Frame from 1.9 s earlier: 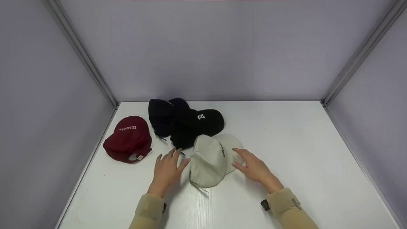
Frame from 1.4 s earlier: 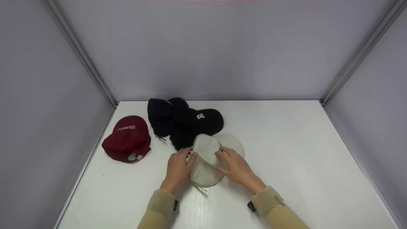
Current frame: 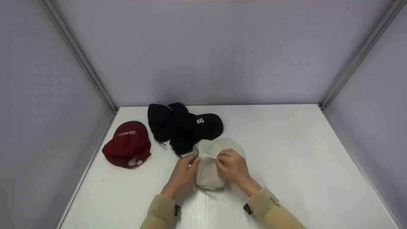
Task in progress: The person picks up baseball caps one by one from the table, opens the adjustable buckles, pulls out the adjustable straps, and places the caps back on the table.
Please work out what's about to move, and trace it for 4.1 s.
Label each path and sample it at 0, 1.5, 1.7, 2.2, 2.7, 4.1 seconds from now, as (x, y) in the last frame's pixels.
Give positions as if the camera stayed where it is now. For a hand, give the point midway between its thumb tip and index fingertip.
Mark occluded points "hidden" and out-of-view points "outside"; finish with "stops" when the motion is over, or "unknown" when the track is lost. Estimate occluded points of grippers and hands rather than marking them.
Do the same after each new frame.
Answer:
cream baseball cap: (215, 162) (218, 145) (216, 142) (216, 140) (216, 140) (221, 152)
left hand: (200, 159) (209, 138) (208, 135) (209, 134) (208, 133) (207, 128)
right hand: (215, 160) (234, 143) (232, 151) (225, 156) (223, 156) (230, 126)

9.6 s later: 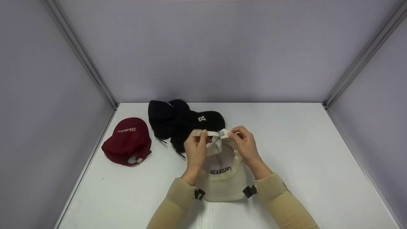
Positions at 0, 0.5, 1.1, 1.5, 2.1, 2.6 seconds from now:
left hand: (207, 133) (208, 133) (214, 140) (212, 134) stops

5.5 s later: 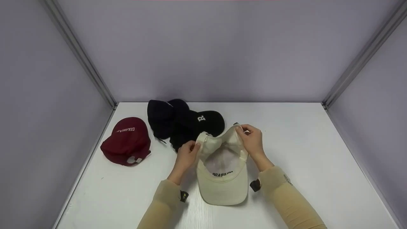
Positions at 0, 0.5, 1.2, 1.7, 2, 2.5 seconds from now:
cream baseball cap: (223, 168) (224, 167) (225, 166) (224, 165) (226, 161) (231, 148)
left hand: (199, 145) (200, 141) (201, 141) (202, 147) (202, 144) (205, 137)
right hand: (236, 128) (239, 132) (245, 148) (245, 148) (247, 145) (253, 132)

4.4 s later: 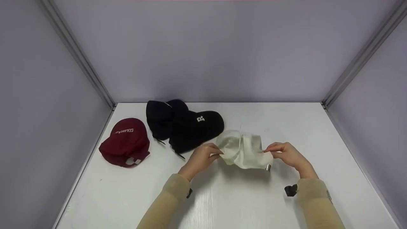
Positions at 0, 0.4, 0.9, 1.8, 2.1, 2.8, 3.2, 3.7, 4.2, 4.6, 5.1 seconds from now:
cream baseball cap: (242, 149) (244, 152) (248, 151) (247, 152) (248, 150) (249, 142) (252, 136) (259, 130) (271, 125) stops
left hand: (221, 155) (226, 156) (228, 161) (234, 179) (235, 179) (239, 171) (240, 167) (246, 167) (249, 168) (249, 165) (237, 156)
right hand: (265, 153) (266, 155) (272, 155) (256, 157) (257, 154) (254, 146) (258, 140) (266, 133) (278, 125) (277, 122) (254, 130)

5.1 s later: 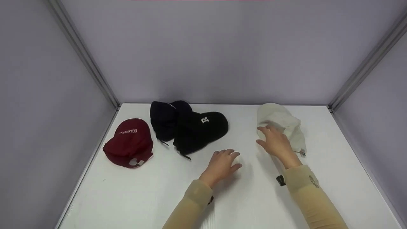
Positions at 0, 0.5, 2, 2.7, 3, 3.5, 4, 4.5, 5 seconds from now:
black baseball cap with white R: (199, 130) (199, 130) (203, 132) (209, 133) (210, 135) (211, 137) (212, 137) (213, 141) (215, 143)
left hand: (240, 159) (219, 151) (184, 140) (196, 148) (200, 150) (206, 153) (201, 153) (205, 151) (206, 151)
right hand: (259, 133) (237, 150) (209, 149) (204, 156) (206, 158) (208, 156) (214, 151) (221, 145) (227, 145)

